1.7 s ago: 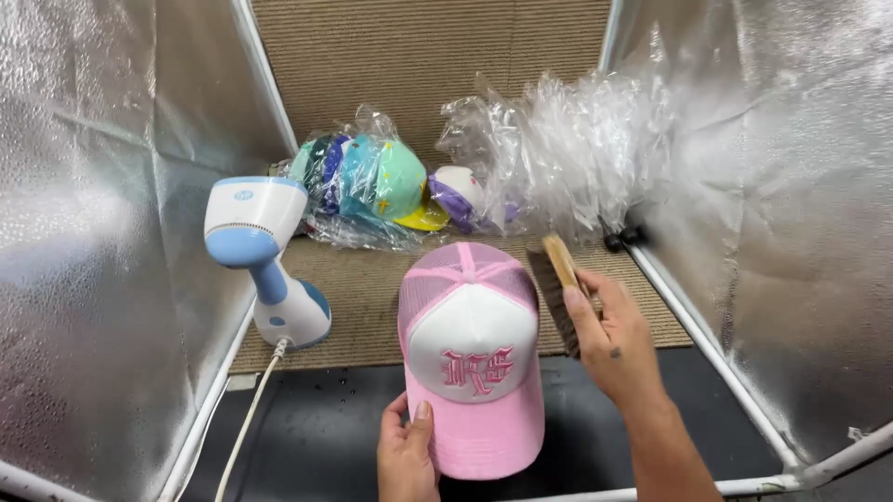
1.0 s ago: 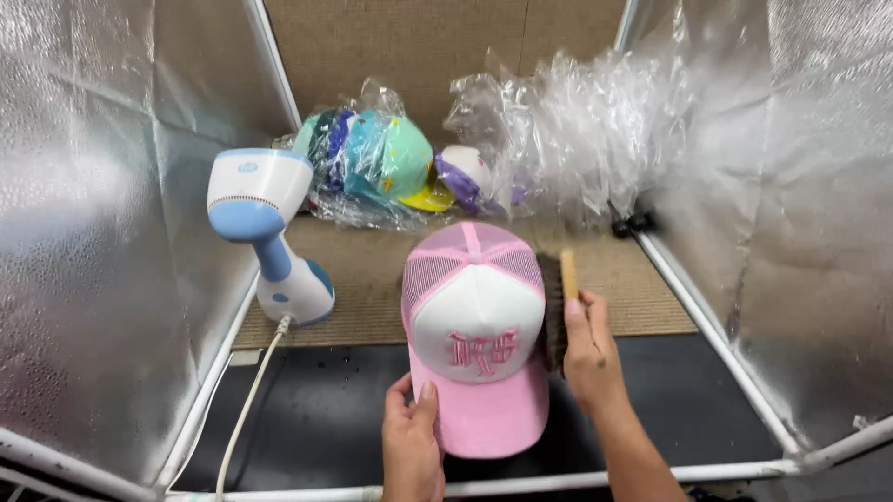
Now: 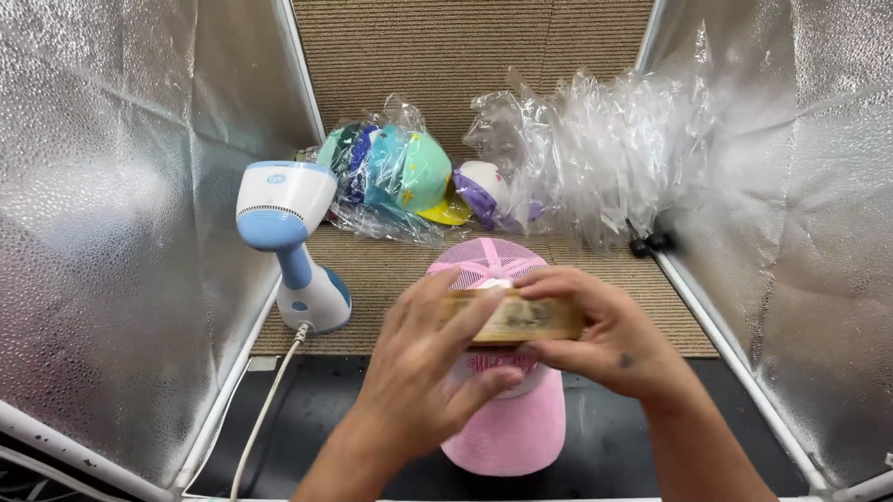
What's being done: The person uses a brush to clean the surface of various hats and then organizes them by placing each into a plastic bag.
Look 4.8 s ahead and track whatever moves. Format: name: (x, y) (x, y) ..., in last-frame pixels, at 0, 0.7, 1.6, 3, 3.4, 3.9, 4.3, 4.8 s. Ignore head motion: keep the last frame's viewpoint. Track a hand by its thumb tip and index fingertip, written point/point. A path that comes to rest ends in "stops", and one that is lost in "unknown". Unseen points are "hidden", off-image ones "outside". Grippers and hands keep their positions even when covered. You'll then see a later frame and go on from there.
pink and white trucker cap: (500, 365) (494, 356) (495, 349) (493, 352) (488, 350) (489, 364) (489, 352) (495, 350)
wooden bristle brush: (511, 318) (502, 239) (416, 269) (507, 233) (471, 227) (516, 261) (408, 320) (427, 285)
left hand: (515, 376)/(501, 297) (498, 253)/(493, 234) (438, 250)/(439, 254) (515, 232)/(505, 231) (483, 227)/(471, 224) (515, 273)/(503, 254) (399, 323)/(395, 323) (426, 306)/(421, 277)
right hand: (529, 349)/(523, 300) (515, 350)/(540, 309) (508, 355)/(540, 311) (502, 353)/(542, 312) (500, 352)/(540, 309) (501, 350)/(541, 307) (503, 352)/(542, 308) (509, 358)/(542, 310)

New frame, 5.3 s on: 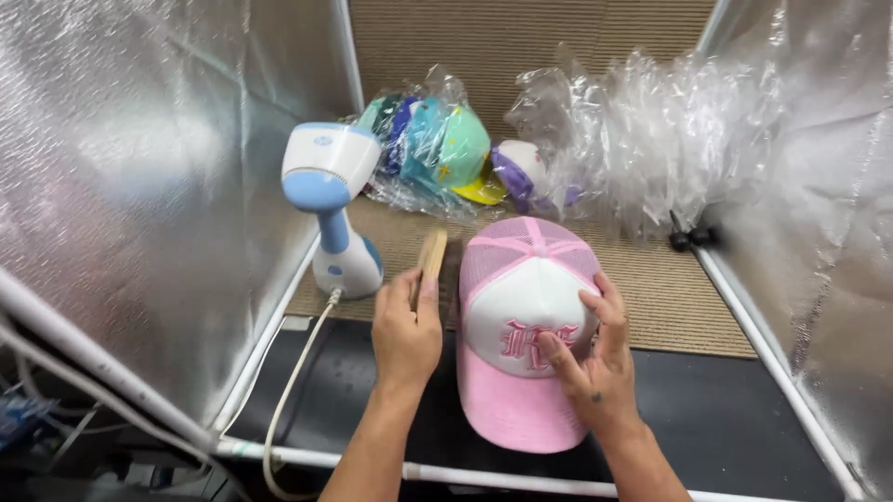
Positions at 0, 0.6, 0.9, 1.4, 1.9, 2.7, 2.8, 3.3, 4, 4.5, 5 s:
wooden bristle brush: (435, 268) (482, 215) (482, 200) (443, 255) (469, 245) (393, 282) (431, 302) (517, 366) (523, 306) (635, 258) (545, 342)
left hand: (428, 284)/(423, 273) (475, 211)/(464, 232) (469, 205)/(465, 203) (460, 238)/(453, 247) (469, 277)/(449, 245) (374, 316)/(367, 272) (402, 326)/(396, 287) (475, 387)/(492, 335) (480, 385)/(453, 374) (496, 394)/(502, 401) (483, 393)/(484, 406)
right hand: (546, 342)/(583, 296) (540, 349)/(577, 301) (541, 345)/(578, 298) (543, 342)/(578, 295) (598, 305)/(584, 297) (544, 246)/(529, 233) (549, 246)/(534, 232) (563, 311)/(571, 240) (543, 337)/(536, 297) (641, 265)/(642, 242) (571, 382)/(571, 357)

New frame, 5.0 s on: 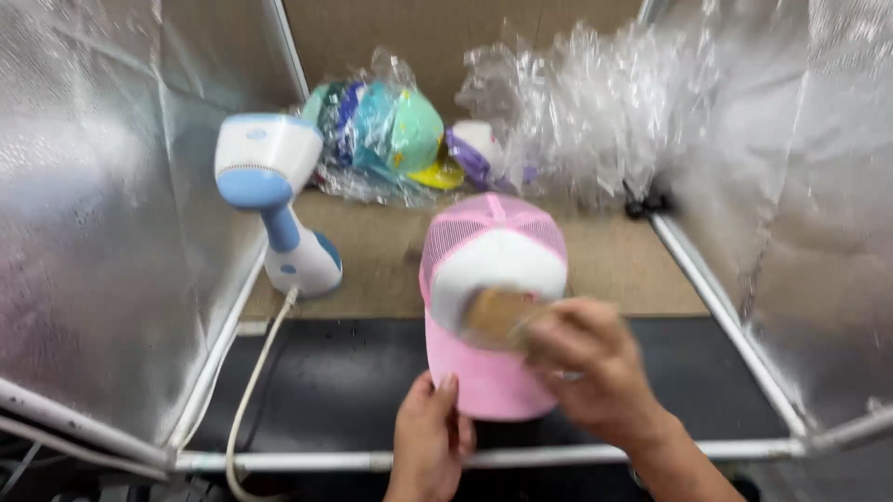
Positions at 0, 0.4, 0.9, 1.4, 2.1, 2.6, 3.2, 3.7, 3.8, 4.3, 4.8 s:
pink and white trucker cap: (493, 300) (492, 300) (496, 307) (494, 306) (495, 312) (502, 316) (498, 316) (503, 311) (502, 311) (502, 306) (502, 300)
wooden bristle brush: (508, 321) (566, 342) (599, 339) (613, 272) (580, 258) (589, 265) (650, 274) (664, 255) stops
left hand: (455, 376)/(456, 389) (448, 371)/(458, 381) (440, 384)/(443, 391) (452, 380)/(450, 368) (446, 381)/(442, 375) (451, 380)/(446, 375) (447, 384)/(440, 376) (446, 243)/(419, 252) (446, 247)/(421, 255) (443, 217)/(440, 242) (444, 229)/(422, 212)
right hand: (537, 357)/(534, 333) (587, 383)/(592, 346) (612, 376)/(610, 335) (613, 303)/(631, 264) (584, 257)/(579, 282) (562, 235)/(562, 264) (679, 248)/(682, 257) (546, 241)/(554, 241) (547, 245)/(553, 238) (550, 220)/(536, 242) (538, 229)/(543, 211)

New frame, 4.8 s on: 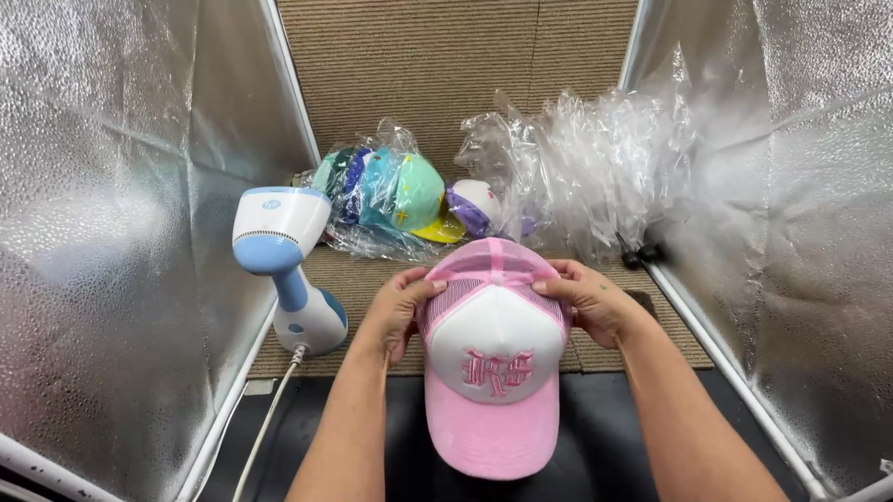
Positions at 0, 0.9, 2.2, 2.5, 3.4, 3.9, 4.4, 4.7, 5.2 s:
pink and white trucker cap: (494, 356) (491, 284) (489, 275) (501, 332) (492, 422) (513, 431) (520, 427) (523, 434) (494, 420)
left hand: (442, 285)/(422, 269) (444, 255)/(436, 270) (444, 239)/(418, 242) (443, 298)/(397, 261) (511, 390)/(491, 359) (479, 352)/(472, 322) (460, 321)/(455, 299) (431, 378)/(431, 360) (420, 359)/(422, 363)
right hand: (529, 285)/(535, 267) (516, 246)/(537, 237) (521, 237)/(539, 219) (551, 260)/(550, 264) (534, 396)/(509, 353) (592, 336)/(565, 320) (619, 392)/(556, 366) (591, 396)/(551, 368) (563, 342)/(565, 306)

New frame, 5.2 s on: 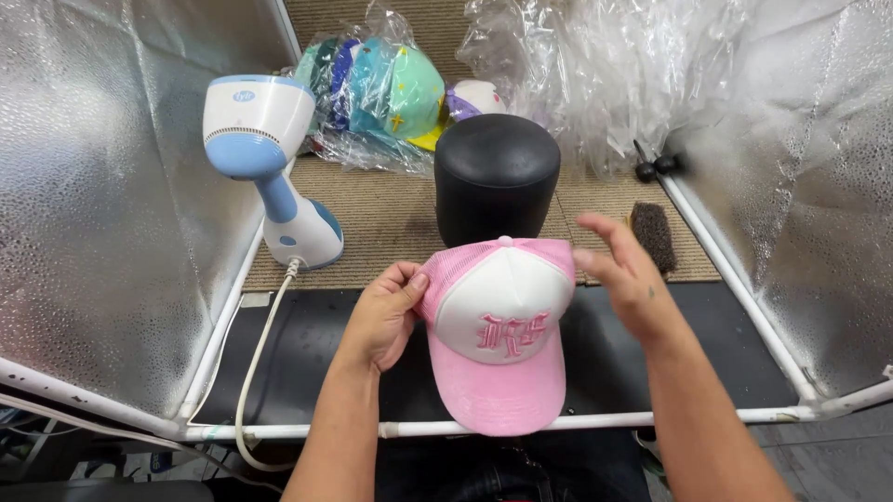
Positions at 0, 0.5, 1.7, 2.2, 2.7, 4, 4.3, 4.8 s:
pink and white trucker cap: (498, 332) (459, 321) outside outside hidden hidden hidden hidden
purple and white cartoon cap: (474, 99) (474, 99) (474, 99) (474, 99) (474, 99) (480, 105) (488, 98) (492, 13)
clear plastic bag with round sticker: hidden hidden hidden hidden hidden (493, 116) (498, 106) (495, 26)
left hand: (424, 273)/(425, 277) (368, 351)/(347, 315) outside outside unknown
right hand: (577, 254)/(580, 217) (496, 272)/(469, 244) outside outside/(90, 486) (216, 482)/(214, 483) (476, 150)/(462, 117) (502, 117)/(499, 100) (553, 17)/outside

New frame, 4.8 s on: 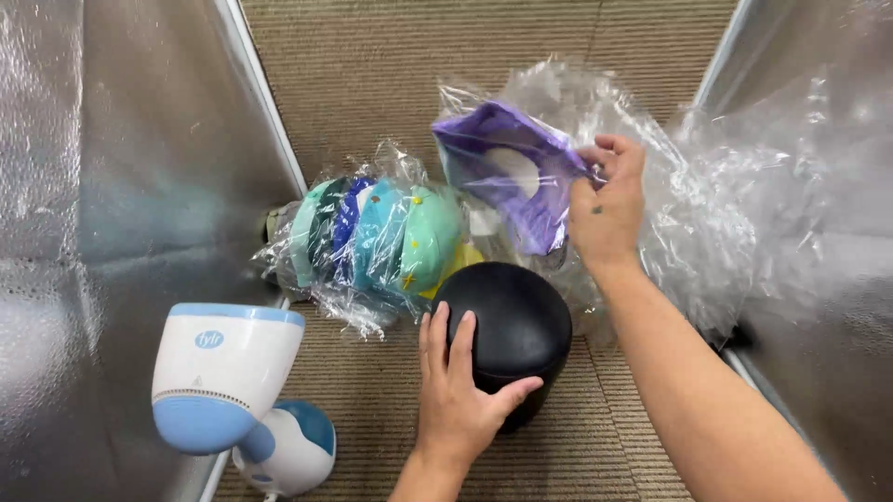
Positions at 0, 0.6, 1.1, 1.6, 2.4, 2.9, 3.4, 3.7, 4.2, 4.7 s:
purple and white cartoon cap: (513, 174) (505, 225) (477, 240) (453, 308) outside outside outside outside outside outside
clear plastic bag with round sticker: (516, 188) (514, 227) (493, 247) (458, 298) outside outside outside outside outside outside
left hand: (534, 381)/(469, 315) (481, 261)/(478, 201) (406, 236)/(406, 227) (375, 255)/(359, 229) (327, 474)/(338, 423) outside outside outside outside outside
right hand: (584, 183)/(592, 144) (549, 218)/(545, 198) (564, 188)/(565, 192) (539, 195)/(527, 182) outside/(674, 433) outside outside outside outside outside

